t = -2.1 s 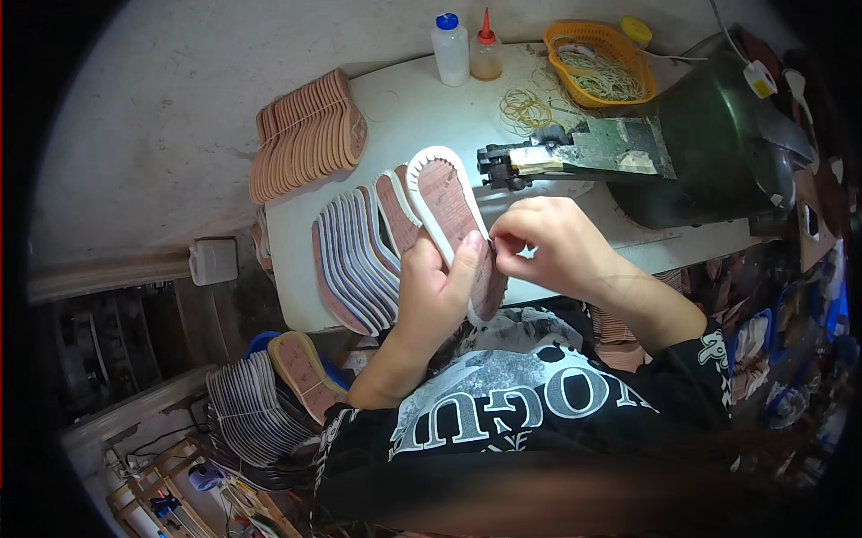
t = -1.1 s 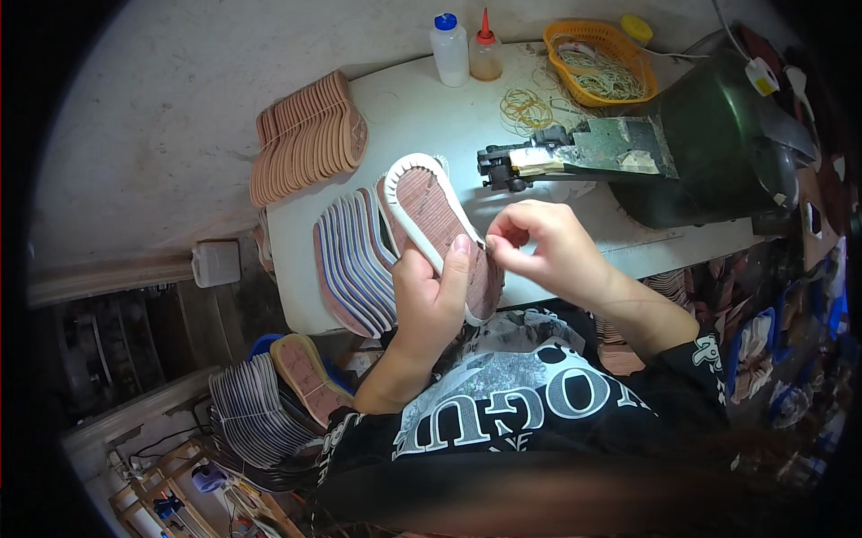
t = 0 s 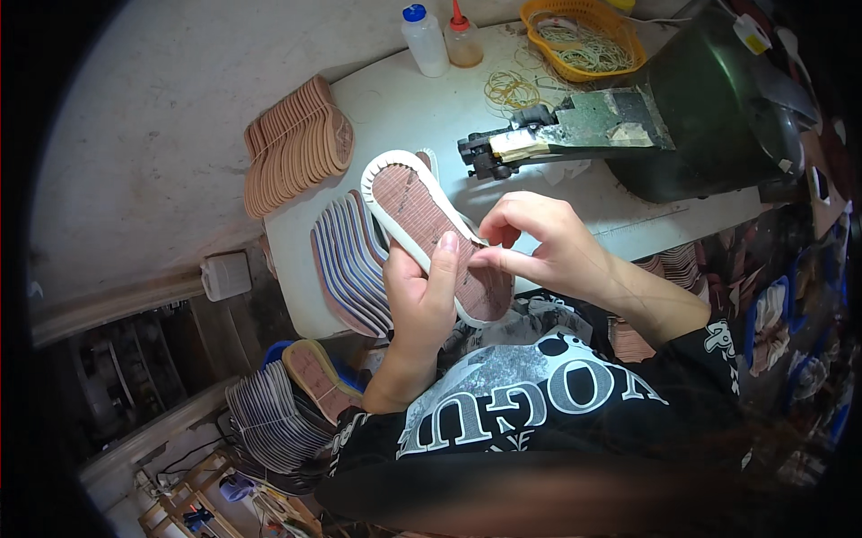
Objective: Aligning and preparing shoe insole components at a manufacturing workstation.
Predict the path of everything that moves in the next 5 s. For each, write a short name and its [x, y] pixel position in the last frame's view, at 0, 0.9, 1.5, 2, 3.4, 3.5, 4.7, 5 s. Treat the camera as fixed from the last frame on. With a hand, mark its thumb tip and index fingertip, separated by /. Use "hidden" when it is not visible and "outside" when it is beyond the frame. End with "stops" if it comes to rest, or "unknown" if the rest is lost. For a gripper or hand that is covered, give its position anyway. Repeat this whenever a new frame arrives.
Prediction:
pink insole with white edging: [438, 237] [496, 180] [429, 200] [407, 228] stops
pink insole with white edging: [327, 285] [327, 285] [327, 285] [334, 290] [467, 175] [472, 172] [490, 137] [479, 127]
left hand: [445, 236]/[442, 218] [485, 114]/[471, 120] [365, 166]/[369, 163] [333, 274]/[304, 280] [476, 147]/[456, 130] [470, 136]/[454, 122] [471, 91]/[465, 98] [485, 139]/[492, 99]
right hand: [484, 257]/[493, 243] [549, 222]/[528, 218] [469, 249]/[461, 247] [456, 266]/[471, 269] [501, 227]/[490, 220] [505, 224]/[489, 215] [498, 210]/[477, 217] [496, 176]/[468, 193]

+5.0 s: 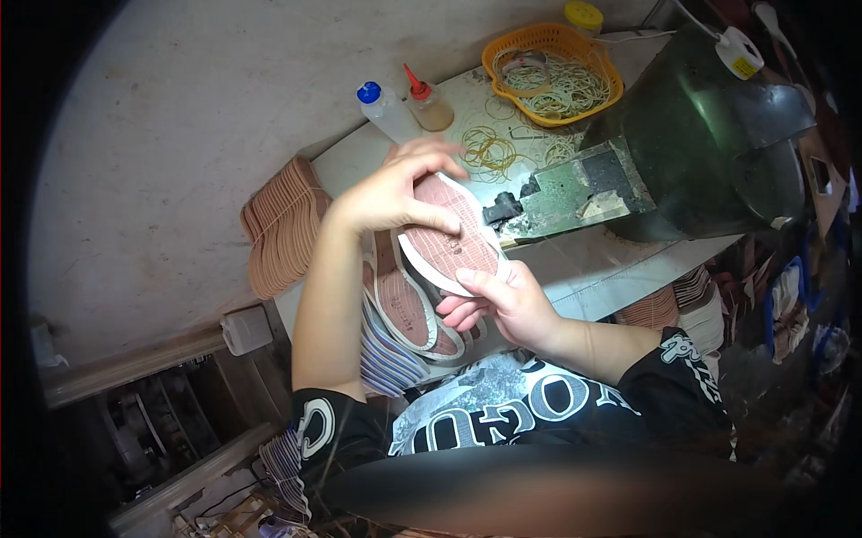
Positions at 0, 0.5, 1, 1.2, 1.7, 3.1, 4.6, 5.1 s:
pink insole with white edging: [444, 229] [419, 238] [450, 308] [481, 312] [491, 289] [426, 226] [477, 259] [379, 343]
left hand: [456, 231]/[461, 179] [448, 235]/[432, 220] [462, 241]/[453, 254] [471, 236]/[465, 268] [461, 244]/[444, 265] [451, 223]/[432, 206] [451, 184]/[443, 216] [353, 313]/[301, 270]
right hand: [468, 271]/[446, 285] [476, 246]/[452, 266] [485, 248]/[469, 263] [482, 312]/[473, 301] [500, 292]/[489, 285] [479, 249]/[462, 258] [508, 261]/[489, 272] [446, 349]/[426, 329]

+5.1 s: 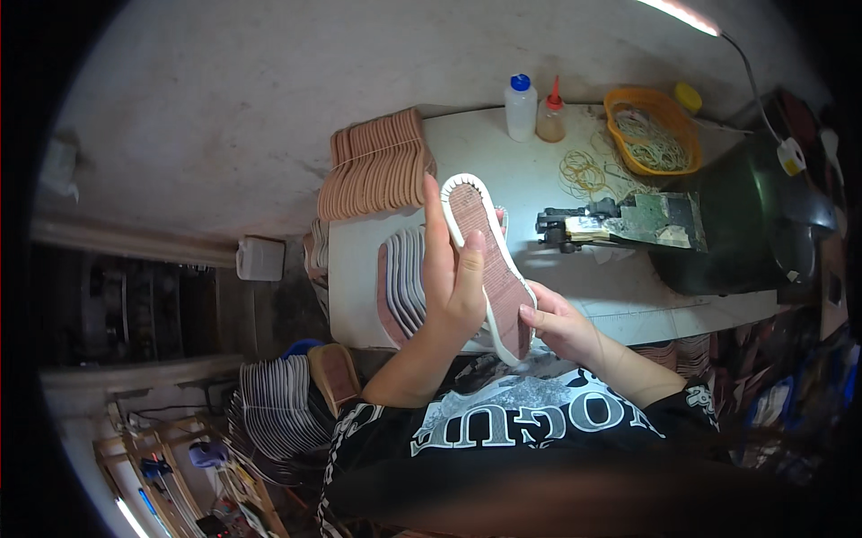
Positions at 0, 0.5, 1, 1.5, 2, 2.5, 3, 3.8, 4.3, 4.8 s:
pink insole with white edging: [490, 266] [457, 268] stops
pink insole with white edging: hidden hidden [366, 308] [514, 268] [536, 253] [544, 251] [548, 236] [554, 225] [547, 214] [527, 212]
left hand: [473, 235]/[431, 183] [407, 276]/[369, 255] [369, 306]/[327, 293] [514, 274]/[510, 250] [547, 276]/[535, 246] [570, 262]/[548, 225] [554, 188]/[543, 181] [553, 167]/[543, 178] [551, 221]/[553, 193] [550, 215]/[529, 198]
right hand: [524, 306]/[499, 290] [492, 304]/[495, 268] [568, 351]/[565, 341] [537, 321]/[529, 299] [554, 298]/[555, 302] [562, 301]/[564, 305] [569, 263]/[560, 264] [564, 290]/[548, 300] [568, 243]/[544, 252] [575, 230]/[550, 248]

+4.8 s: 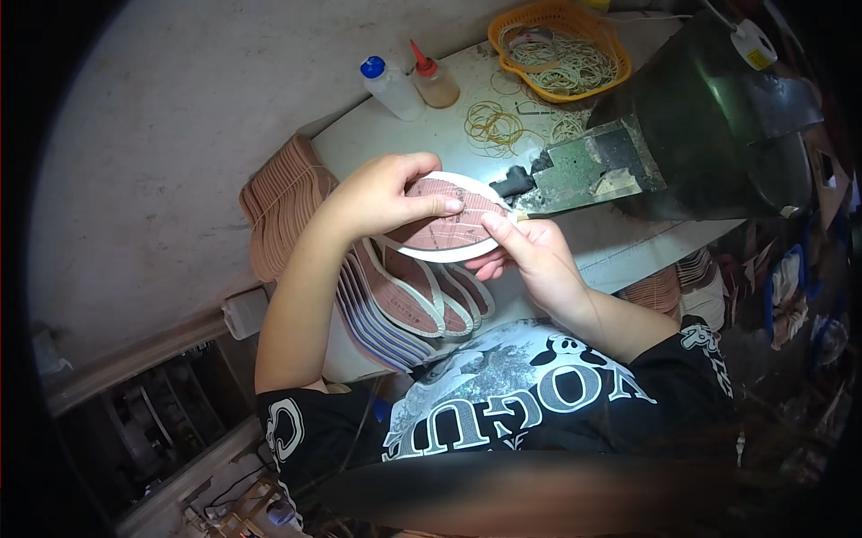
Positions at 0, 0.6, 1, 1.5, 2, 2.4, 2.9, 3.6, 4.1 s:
pink insole with white edging: [431, 219] [494, 278] [501, 261] [496, 239] [468, 196] [452, 200] [430, 275] [513, 263] [461, 240]
left hand: [458, 212]/[431, 197] [490, 217]/[481, 253] [478, 225]/[459, 242] [449, 188]/[442, 211] [438, 144]/[407, 114] [461, 204]/[446, 181] [476, 229]/[462, 234] [485, 205]/[461, 246] [426, 153]/[428, 191]
right hand: [492, 221]/[473, 246] [494, 282]/[484, 277] [499, 239]/[491, 243] [524, 309]/[513, 311] [493, 243]/[476, 248] [488, 226]/[471, 240] [504, 212]/[484, 229] [543, 298]/[531, 295] [487, 254]/[466, 265]

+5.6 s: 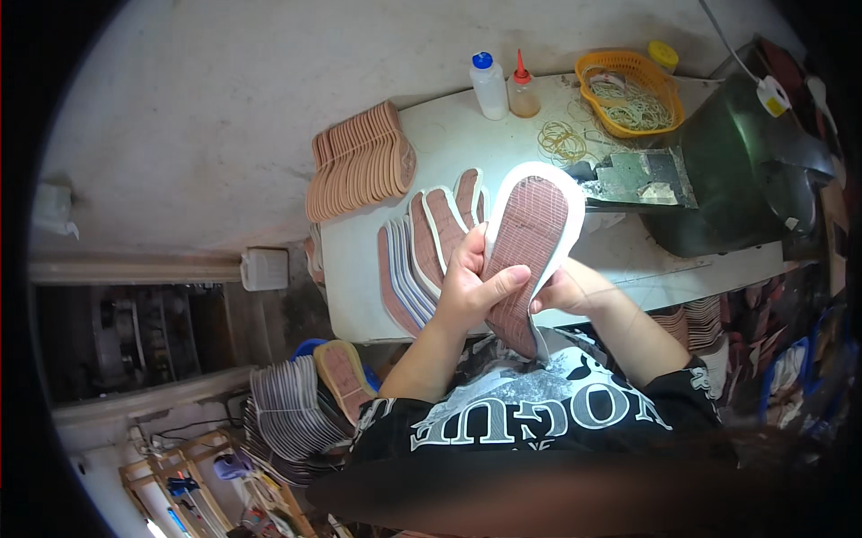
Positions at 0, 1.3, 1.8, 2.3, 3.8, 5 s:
pink insole with white edging: [525, 256] [543, 213] [535, 200] [525, 185] [548, 246] [536, 176]
left hand: [519, 265]/[513, 227] [520, 161]/[514, 166] [516, 146]/[510, 158] [534, 191]/[541, 162] [540, 210]/[515, 232] [538, 160]/[546, 122]
right hand: [522, 290]/[502, 276] [572, 204]/[552, 214] [554, 264]/[536, 266] [545, 218]/[525, 229] [561, 229]/[552, 235] [543, 213]/[531, 224]

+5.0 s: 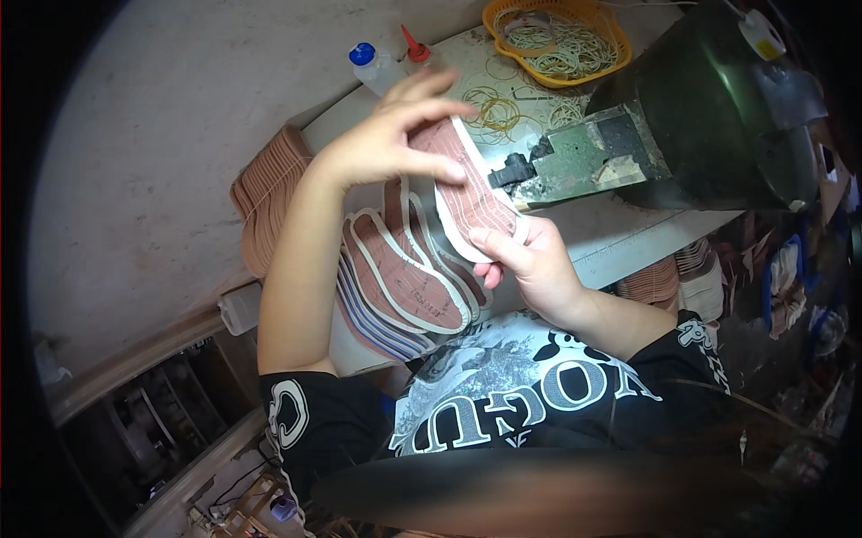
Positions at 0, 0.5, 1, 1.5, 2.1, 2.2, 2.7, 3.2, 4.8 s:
pink insole with white edging: [461, 186] [442, 202] [422, 226] [476, 286] [501, 234] [492, 225] [401, 305] [381, 312] [363, 297]
pink insole with white edging: [347, 311] [347, 311] [347, 311] [347, 311] [347, 311] [347, 311] [347, 311] [347, 311] [441, 281]
left hand: [458, 164]/[458, 107] [465, 191]/[442, 175] [454, 192]/[423, 201] [473, 201]/[462, 228] [463, 160]/[434, 201] [457, 145]/[434, 186] [353, 250]/[336, 223] [349, 308]/[335, 285] [467, 294]/[443, 295]
right hand: [478, 234]/[468, 246] [486, 218]/[466, 233] [488, 200]/[473, 217] [487, 202]/[476, 219] [530, 249]/[515, 254] [514, 235]/[497, 240] [450, 343]/[450, 332] [431, 355]/[412, 331] [488, 313]/[487, 314]

